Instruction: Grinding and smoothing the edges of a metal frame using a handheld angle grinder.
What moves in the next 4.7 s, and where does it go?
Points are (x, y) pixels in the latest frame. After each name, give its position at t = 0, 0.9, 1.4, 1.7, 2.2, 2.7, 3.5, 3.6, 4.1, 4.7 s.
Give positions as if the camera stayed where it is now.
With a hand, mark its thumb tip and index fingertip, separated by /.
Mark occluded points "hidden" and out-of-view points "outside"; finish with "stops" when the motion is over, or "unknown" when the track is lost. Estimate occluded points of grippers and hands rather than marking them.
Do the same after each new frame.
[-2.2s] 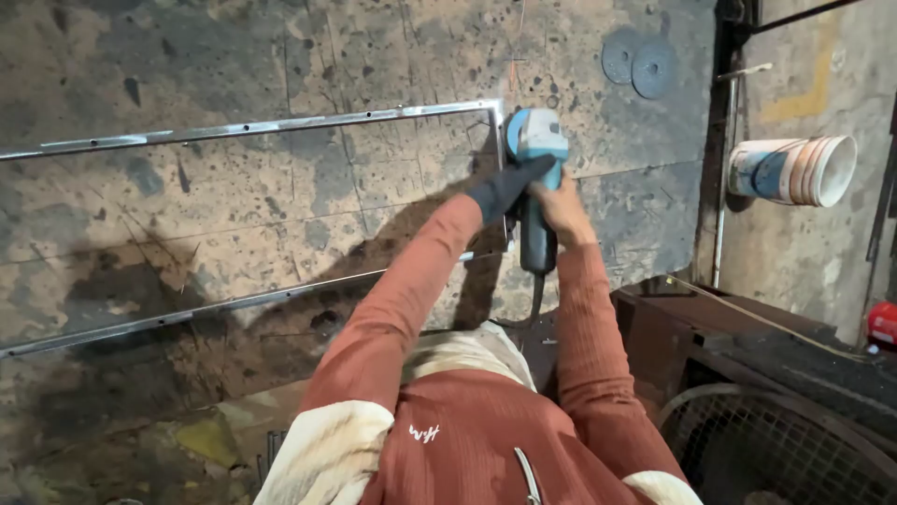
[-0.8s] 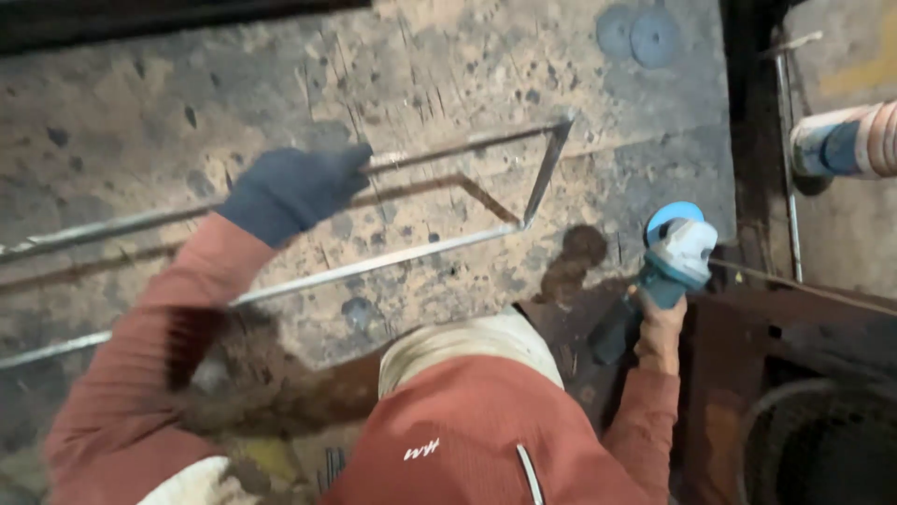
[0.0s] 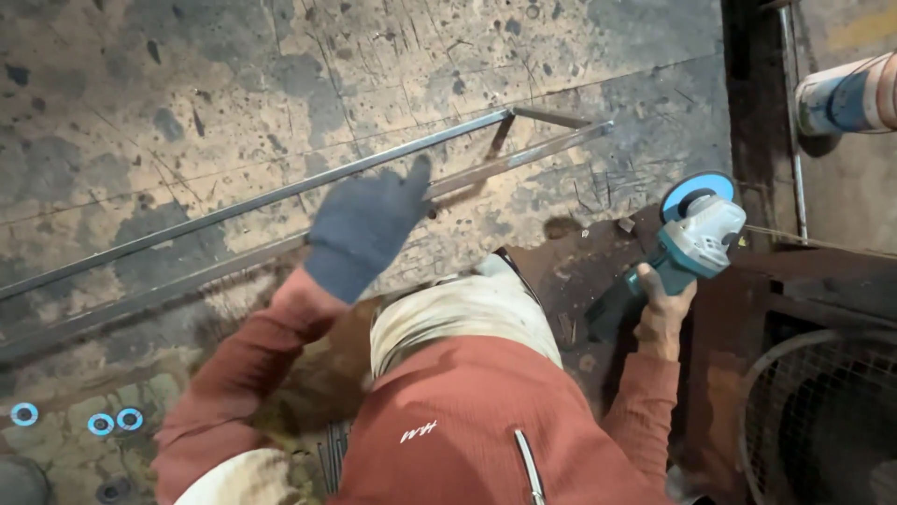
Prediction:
teal and silver angle grinder: (687, 252) (643, 271) (631, 278) (632, 281) (625, 285) (627, 282) (644, 289) (637, 291) (624, 288) (628, 287)
rectangular metal frame: (301, 219) (379, 212) (393, 222) (394, 220) (393, 221) (398, 221) stops
left hand: (423, 204)/(417, 164) (504, 198)/(489, 175) (528, 213)/(519, 183) (528, 212)/(530, 189) (533, 219)/(533, 201) (530, 223)/(534, 201) (527, 221)/(532, 204) (529, 221)/(532, 204) (532, 227)/(534, 207) (531, 230)/(529, 209)
right hand: (640, 266)/(665, 241) (619, 307)/(621, 278) (610, 316)/(614, 282) (606, 324)/(616, 285) (603, 329)/(610, 287) (606, 327)/(608, 274) (621, 334)/(637, 297) (615, 336)/(635, 295) (606, 338)/(621, 290) (610, 341)/(617, 294)

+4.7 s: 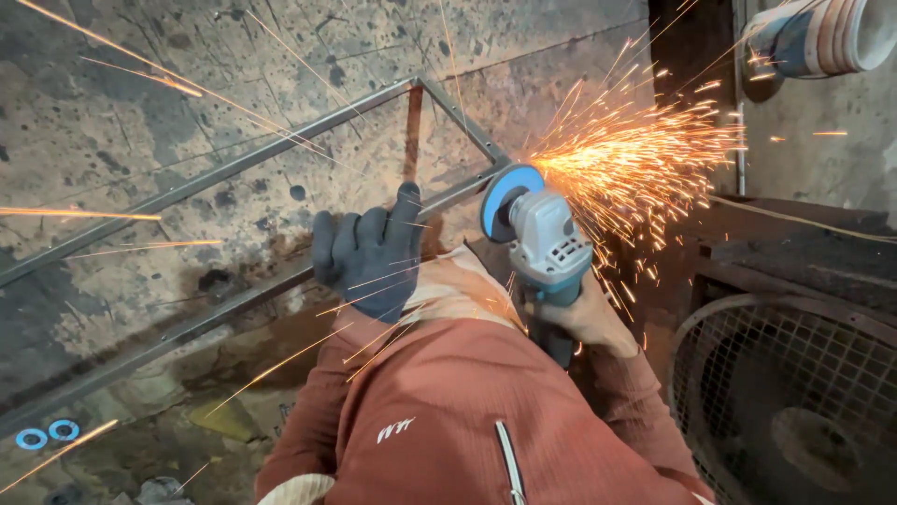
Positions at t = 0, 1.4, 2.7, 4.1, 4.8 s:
right hand: (530, 313)/(539, 260) (530, 312)/(542, 264) (538, 310)/(556, 271) (534, 320)/(553, 263) (519, 320)/(531, 255)

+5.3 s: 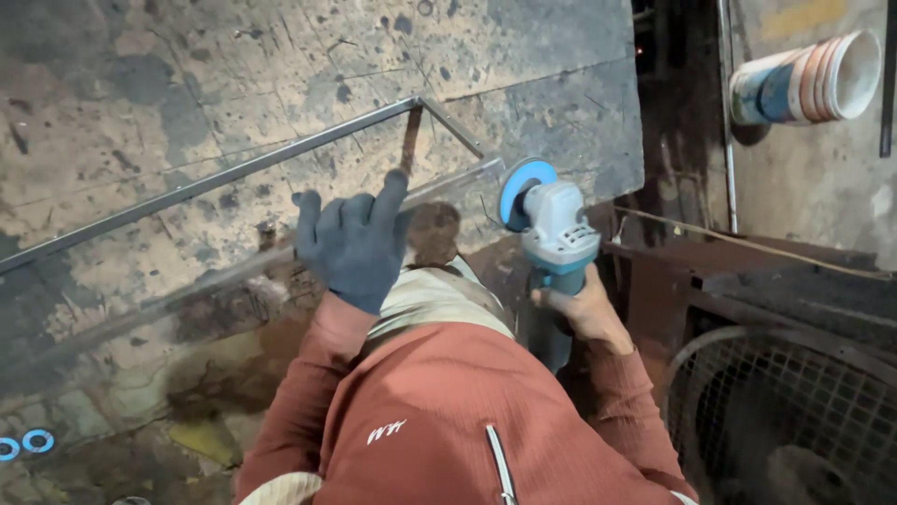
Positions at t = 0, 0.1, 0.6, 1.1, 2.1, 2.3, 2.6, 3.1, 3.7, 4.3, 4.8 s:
teal and silver angle grinder: (558, 247) (576, 236) (576, 183) (453, 158) (434, 170) (437, 170) (435, 172) (428, 173) stops
rectangular metal frame: (249, 217) (236, 217) (127, 238) (116, 184) (115, 161) (114, 166) (124, 171) stops
left hand: (409, 194)/(397, 174) (403, 187)/(384, 164) (293, 165)/(256, 154) (258, 141)/(218, 124) (274, 135)/(235, 112) (275, 135)/(238, 117) (279, 131)/(235, 111) (262, 136)/(229, 111) (253, 144)/(216, 133) stops
right hand: (537, 297)/(545, 255) (549, 289)/(559, 245) (545, 245)/(544, 190) (454, 212)/(435, 170) (444, 222)/(417, 185) (447, 223)/(417, 184) (447, 225)/(416, 182) (438, 222)/(412, 179) (437, 221)/(405, 180) stops

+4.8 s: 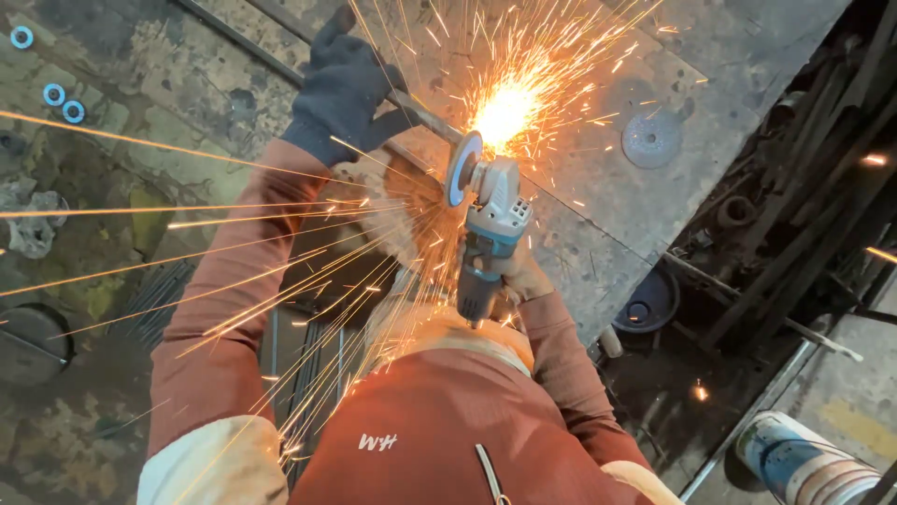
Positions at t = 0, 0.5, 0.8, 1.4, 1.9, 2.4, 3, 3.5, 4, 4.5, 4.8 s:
rectangular metal frame: (322, 70) (319, 70) (323, 70) (321, 71) (322, 71) (330, 70) (336, 70) (343, 71) (352, 70) (346, 58) (313, 46)
left hand: (411, 117)/(395, 91) (408, 113)/(390, 96) (407, 113)/(390, 93) (409, 116)/(392, 94) (410, 115)/(391, 93) (409, 115)/(392, 91) (408, 121)/(392, 97) (415, 118)/(398, 95) (423, 116)/(408, 89) (437, 108)/(418, 85) (459, 102)/(439, 75)
right hand: (480, 266)/(473, 216) (487, 250)/(482, 212) (484, 255)/(480, 210) (481, 256)/(478, 215) (482, 250)/(485, 211) (481, 249)/(487, 208) (481, 246)/(486, 207) (479, 251)/(480, 214) (479, 259)/(479, 218) (478, 262)/(479, 221) (469, 260)/(484, 222)

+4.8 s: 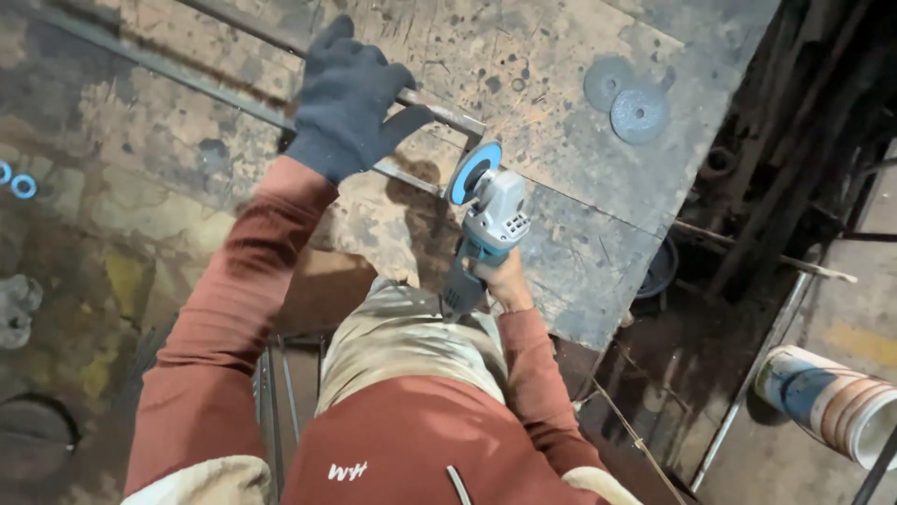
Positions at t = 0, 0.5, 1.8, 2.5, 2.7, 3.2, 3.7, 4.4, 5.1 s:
teal and silver angle grinder: (489, 224) (506, 223) (563, 318) (518, 341) (510, 333) (552, 333) (544, 347) (527, 362) (519, 345)
rectangular metal frame: (273, 80) (283, 97) (320, 184) (324, 182) (324, 184) (323, 184) (325, 182) (345, 187) (346, 187)
left hand: (425, 112)/(401, 88) (443, 127)/(426, 101) (445, 254)/(428, 228) (448, 293)/(430, 279) (443, 299)/(425, 284) (439, 297)/(421, 284) (435, 299)/(420, 285) (454, 281)/(427, 270) (458, 271)/(434, 257)
right hand: (465, 262)/(475, 222) (482, 262)/(498, 236) (531, 355)/(563, 322) (509, 387)/(541, 345) (507, 384)/(538, 342) (542, 375)/(551, 338) (551, 387)/(546, 346) (513, 414)/(526, 359) (501, 393)/(524, 346)

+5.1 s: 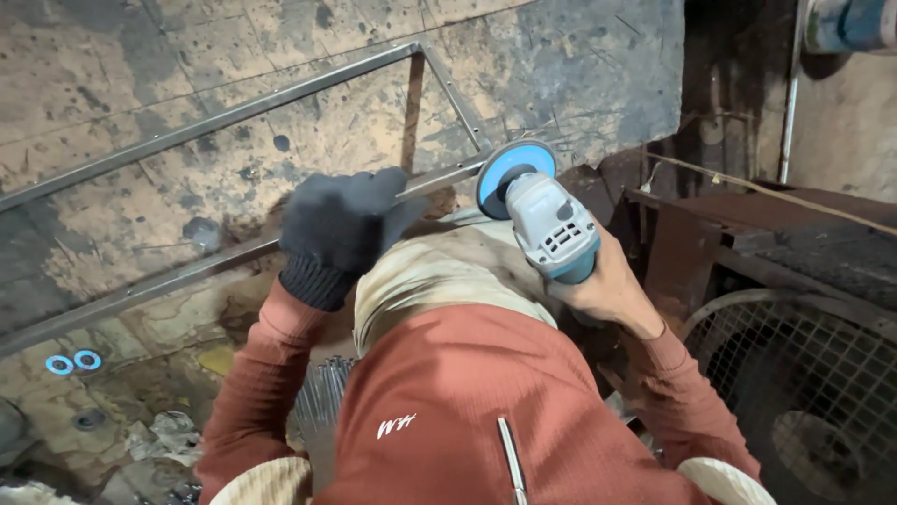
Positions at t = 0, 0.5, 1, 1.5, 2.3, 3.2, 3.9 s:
teal and silver angle grinder: (547, 224) (554, 233) (535, 210) (535, 204) (491, 191) (473, 157) (473, 157)
rectangular metal frame: (245, 182) (235, 184) (217, 148) (177, 126) (204, 131) (319, 231) (333, 233)
left hand: (425, 198)/(393, 195) (414, 191)/(382, 193) (397, 126)/(348, 110) (328, 46)/(303, 10) (423, 75)/(384, 65) (477, 229)/(450, 226) (474, 271)/(448, 265)
right hand: (547, 283)/(553, 222) (556, 291)/(547, 232) (537, 267)/(531, 216) (530, 258)/(535, 221) (492, 243)/(503, 189) (454, 202)/(468, 184) (453, 199)/(470, 177)

